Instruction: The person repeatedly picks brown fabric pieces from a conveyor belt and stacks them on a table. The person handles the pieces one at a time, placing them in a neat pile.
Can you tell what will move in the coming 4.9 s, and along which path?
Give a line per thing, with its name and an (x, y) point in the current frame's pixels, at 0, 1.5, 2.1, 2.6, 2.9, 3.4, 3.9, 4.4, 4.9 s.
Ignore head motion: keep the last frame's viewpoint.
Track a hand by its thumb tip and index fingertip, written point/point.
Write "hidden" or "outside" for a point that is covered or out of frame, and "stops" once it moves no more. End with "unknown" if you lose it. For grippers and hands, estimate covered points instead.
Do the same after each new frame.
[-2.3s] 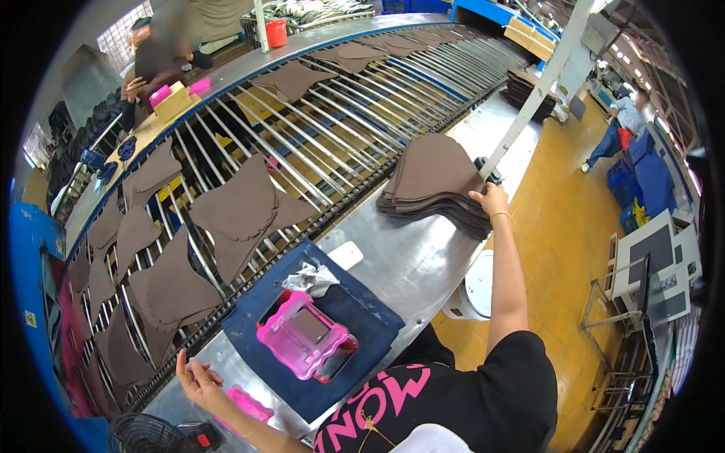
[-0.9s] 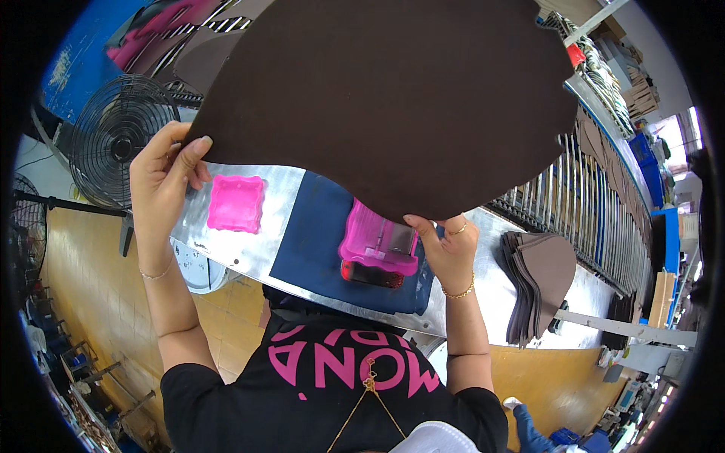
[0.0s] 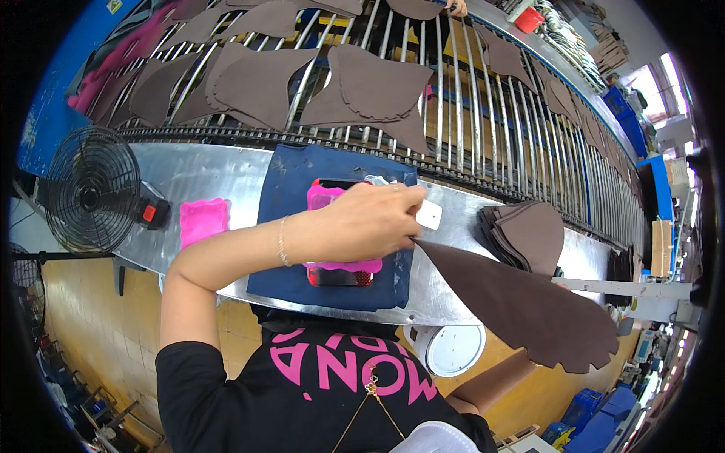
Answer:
brown fabric piece: (532, 308) (382, 89) (365, 89) stops
brown fabric piece: (532, 232) hidden (572, 151) (359, 93) (355, 113) (488, 240) (521, 141) (471, 134) (471, 134)
left hand: (408, 244)/(417, 232) (351, 91)/(330, 74) (414, 140)/(395, 85) (171, 146)/(173, 133) (178, 182)/(175, 176) (337, 222)/(341, 214) (385, 168)/(386, 148) (272, 175)/(275, 156) (292, 166)/(299, 152)
right hand: (561, 293)/(563, 286) (546, 250)/(564, 251) (590, 240)/(603, 233) (392, 208)/(397, 201) (388, 222)/(390, 214) (481, 271)/(482, 268) (557, 200)/(556, 191) (523, 163)/(530, 161) (533, 286)/(546, 294)

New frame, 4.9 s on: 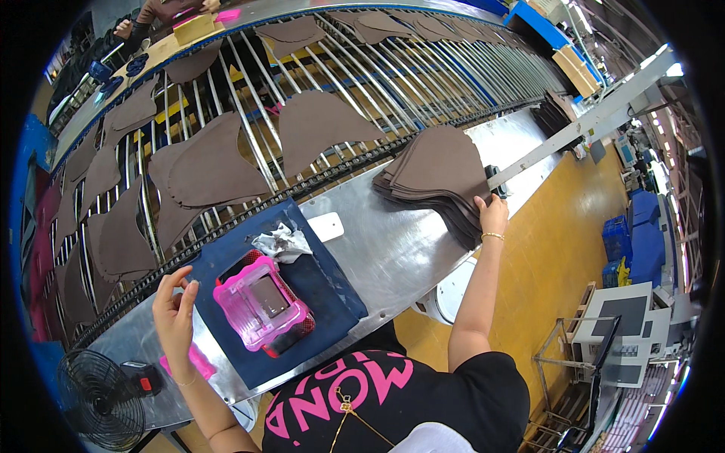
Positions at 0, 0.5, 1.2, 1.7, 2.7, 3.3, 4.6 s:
brown fabric piece: (444, 162) (427, 116) (159, 225) (237, 221) (364, 164) (277, 121) (237, 187)
brown fabric piece: hidden (421, 183) (421, 183) (421, 183) (421, 183) (421, 183) (435, 142)
left hand: (193, 285)/(190, 270) (186, 286)/(180, 270) (104, 370)/(100, 359) (163, 346)/(162, 340) (235, 152)/(234, 142) (162, 274)/(139, 253) (199, 275)/(174, 245)
right hand: (477, 200)/(495, 196) (496, 152)/(494, 145) (254, 285)/(250, 271) (326, 259)/(324, 258) (464, 164)/(468, 148) (309, 132)/(314, 125) (494, 169)/(491, 162)

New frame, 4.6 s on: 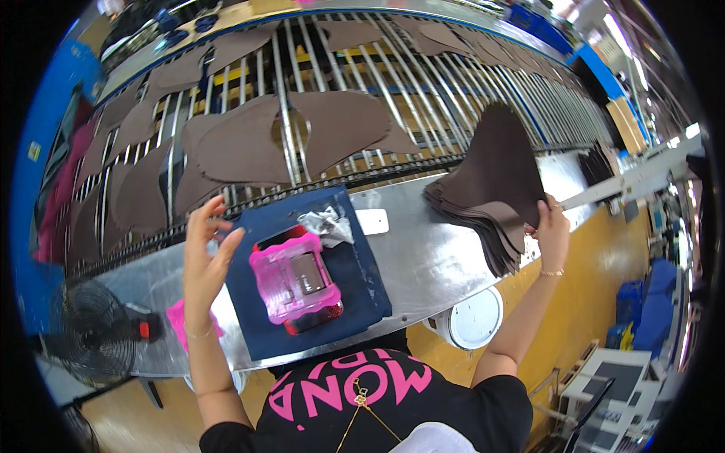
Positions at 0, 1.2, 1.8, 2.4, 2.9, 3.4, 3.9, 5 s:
brown fabric piece: (498, 164) (303, 227) (472, 214) (350, 143) (339, 115) (328, 107) (311, 120) (311, 120)
brown fabric piece: (502, 217) (502, 217) (502, 217) (502, 217) (502, 217) (502, 217) (502, 217) (495, 194)
left hand: (240, 234)/(222, 199) (195, 295)/(191, 290) (344, 247)/(339, 243) (374, 58)/(369, 59) (365, 46)/(370, 36) (218, 146)/(193, 85) (175, 225)/(189, 230) (231, 237)/(234, 240)
right hand: (539, 203)/(538, 196) (380, 244)/(373, 242) (510, 236)/(510, 232) (390, 153)/(385, 143) (382, 143)/(378, 141) (363, 130)/(363, 128) (494, 191)/(504, 192) (517, 231)/(526, 232)

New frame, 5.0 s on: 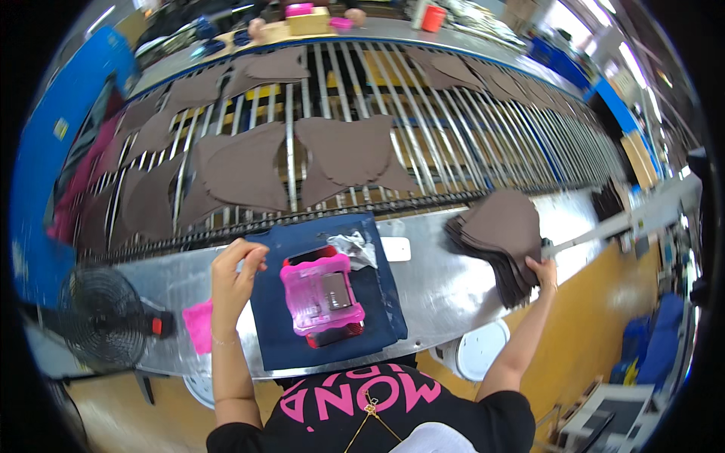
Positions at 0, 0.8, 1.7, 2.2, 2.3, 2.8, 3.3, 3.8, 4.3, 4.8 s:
brown fabric piece: (506, 224) (313, 141) (403, 262) (495, 211) (473, 199) (334, 145) stops
left hand: (261, 249)/(262, 252) (209, 247)/(204, 229) (292, 279)/(292, 272) (454, 213)/(443, 195) (430, 176)/(420, 173) (312, 165)/(302, 147) (303, 156)/(282, 157) (242, 194)/(238, 179) (251, 206)/(242, 184) (257, 213)/(250, 192)
right hand: (525, 260)/(533, 261) (395, 226)/(398, 213) (445, 273)/(441, 270) (545, 252)/(541, 247) (543, 243)/(542, 236) (521, 260)/(535, 262) (524, 260)/(540, 254) (518, 253)/(534, 254) (526, 257)/(538, 246) (533, 253)/(536, 249)

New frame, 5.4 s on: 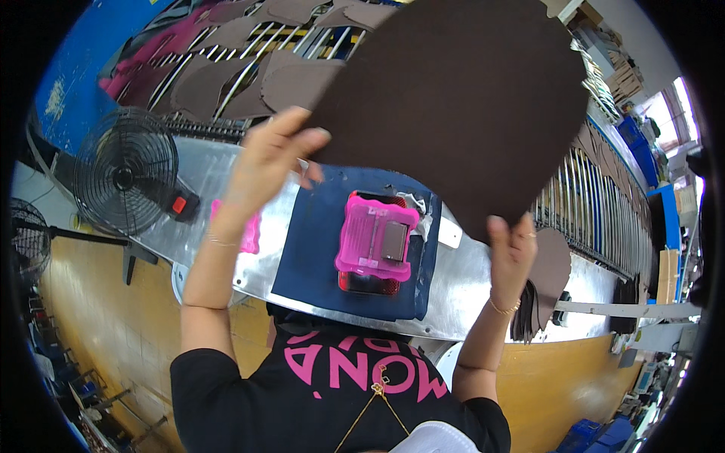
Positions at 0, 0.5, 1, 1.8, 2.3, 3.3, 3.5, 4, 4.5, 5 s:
brown fabric piece: (464, 102) (388, 151) (488, 261) (350, 7) (290, 20) (291, 27) stops
brown fabric piece: (551, 260) (551, 260) (551, 260) (551, 260) (551, 260) (551, 260) (551, 260) (551, 260) (567, 230) (419, 113)
left hand: (319, 142)/(325, 129) (231, 178)/(234, 172) (377, 223)/(382, 218) (277, 161)/(276, 147) (282, 177)/(284, 163) (261, 162)/(266, 149) (252, 163)/(256, 151) (263, 160)/(268, 151) (304, 169)/(308, 155) (253, 156)/(252, 143)
right hand: (492, 218)/(495, 211) (419, 231)/(420, 226) (499, 291)/(502, 284) (413, 48)/(414, 41) (326, 33)/(324, 28) (541, 217)/(551, 211) (553, 291)/(566, 299) (542, 295)/(554, 306) (582, 286)/(585, 278) (436, 222)/(451, 202)

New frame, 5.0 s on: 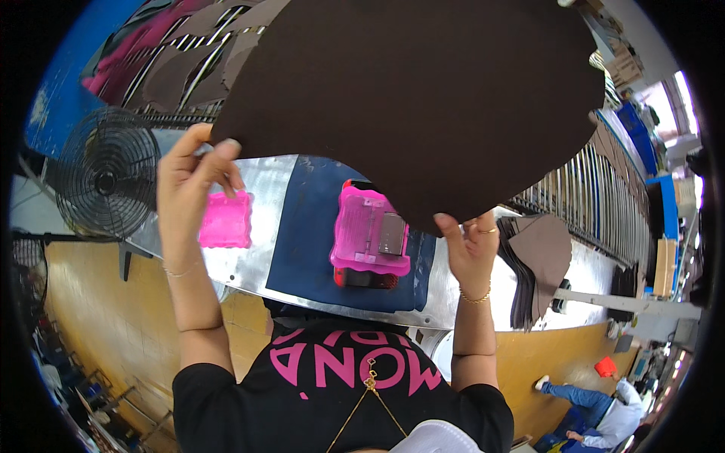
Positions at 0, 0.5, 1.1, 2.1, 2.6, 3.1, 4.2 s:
brown fabric piece: (419, 96) (345, 271) (500, 258) (480, 121) stops
brown fabric piece: (544, 251) (544, 251) (544, 251) (544, 251) (546, 249) (567, 243) (382, 233)
left hand: (237, 149)/(236, 135) (196, 186)/(195, 173) (377, 223)/(384, 215) (290, 173)/(295, 152) (338, 175)/(346, 158) (327, 176)/(333, 160) (250, 197)/(252, 193)
right hand: (437, 214)/(453, 193) (411, 229)/(401, 223) (508, 284)/(508, 284) (479, 152)/(475, 149) (536, 295)/(545, 305) (572, 291)/(573, 287) (440, 243)/(437, 236)

